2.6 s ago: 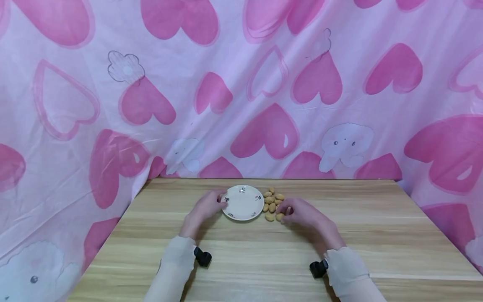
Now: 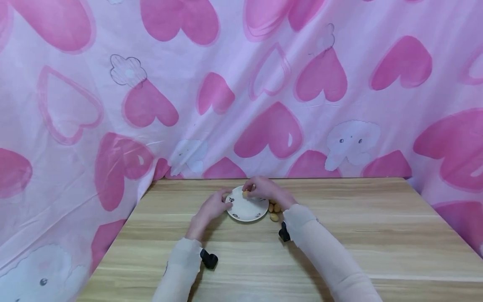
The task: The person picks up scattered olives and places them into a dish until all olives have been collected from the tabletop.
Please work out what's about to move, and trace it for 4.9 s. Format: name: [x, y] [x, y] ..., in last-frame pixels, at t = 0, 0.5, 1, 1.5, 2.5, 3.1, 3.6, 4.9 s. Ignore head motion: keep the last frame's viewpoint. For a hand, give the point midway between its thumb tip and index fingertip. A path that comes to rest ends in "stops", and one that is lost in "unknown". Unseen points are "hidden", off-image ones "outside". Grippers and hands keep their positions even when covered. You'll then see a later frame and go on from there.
tan olive: [275, 217] [275, 217] [275, 217] [275, 217] [275, 217] [275, 217] [274, 219] [266, 207]
right hand: [245, 195] [245, 195] [250, 194] [260, 196] [270, 211] [275, 219] [276, 222] [267, 209]

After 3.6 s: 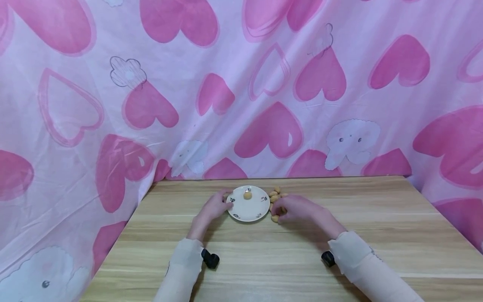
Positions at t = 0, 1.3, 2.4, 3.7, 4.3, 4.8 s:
tan olive: [275, 218] [267, 206] [260, 197] stops
right hand: [277, 221] [267, 208] [260, 199] [256, 196] [264, 193] [271, 195]

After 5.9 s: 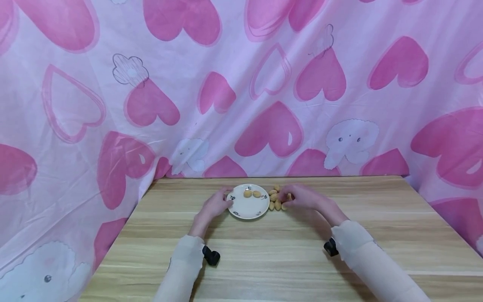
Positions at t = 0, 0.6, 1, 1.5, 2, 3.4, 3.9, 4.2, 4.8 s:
tan olive: [285, 207] [285, 207] [280, 203] [273, 201] [265, 197] [259, 199] stops
right hand: [282, 204] [289, 207] [282, 205] [274, 203] [266, 199] [267, 197] [277, 196] [282, 197] [285, 201]

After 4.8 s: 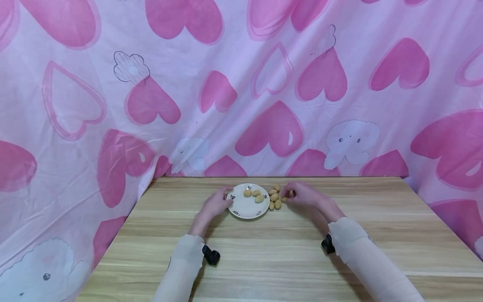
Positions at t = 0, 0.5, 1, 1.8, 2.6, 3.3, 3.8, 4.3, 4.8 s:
tan olive: [285, 200] [281, 198] [273, 198] [259, 203] stops
right hand: [285, 201] [281, 199] [273, 198] [260, 205] [260, 206] [269, 198] [276, 194] [282, 193] [284, 193]

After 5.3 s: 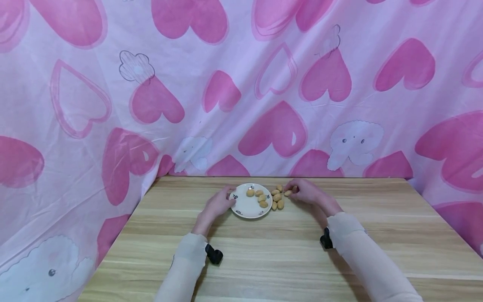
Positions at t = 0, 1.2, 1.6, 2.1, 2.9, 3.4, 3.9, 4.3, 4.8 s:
tan olive: [288, 193] [275, 198] [269, 199] [262, 202] [257, 210] stops
right hand: [289, 194] [275, 200] [268, 203] [261, 206] [258, 210] [263, 204] [270, 197] [275, 193] [280, 189]

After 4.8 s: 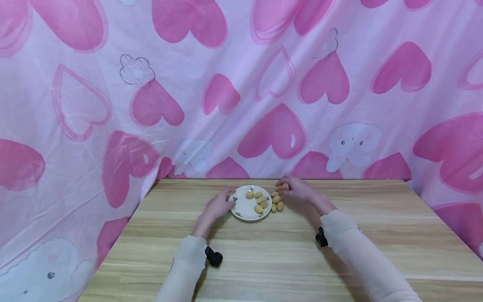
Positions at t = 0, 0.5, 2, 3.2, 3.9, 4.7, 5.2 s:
tan olive: [279, 190] [280, 189] [272, 193] [255, 205] [252, 212] stops
right hand: [279, 190] [281, 190] [273, 195] [255, 208] [251, 215] [267, 201] [279, 203]

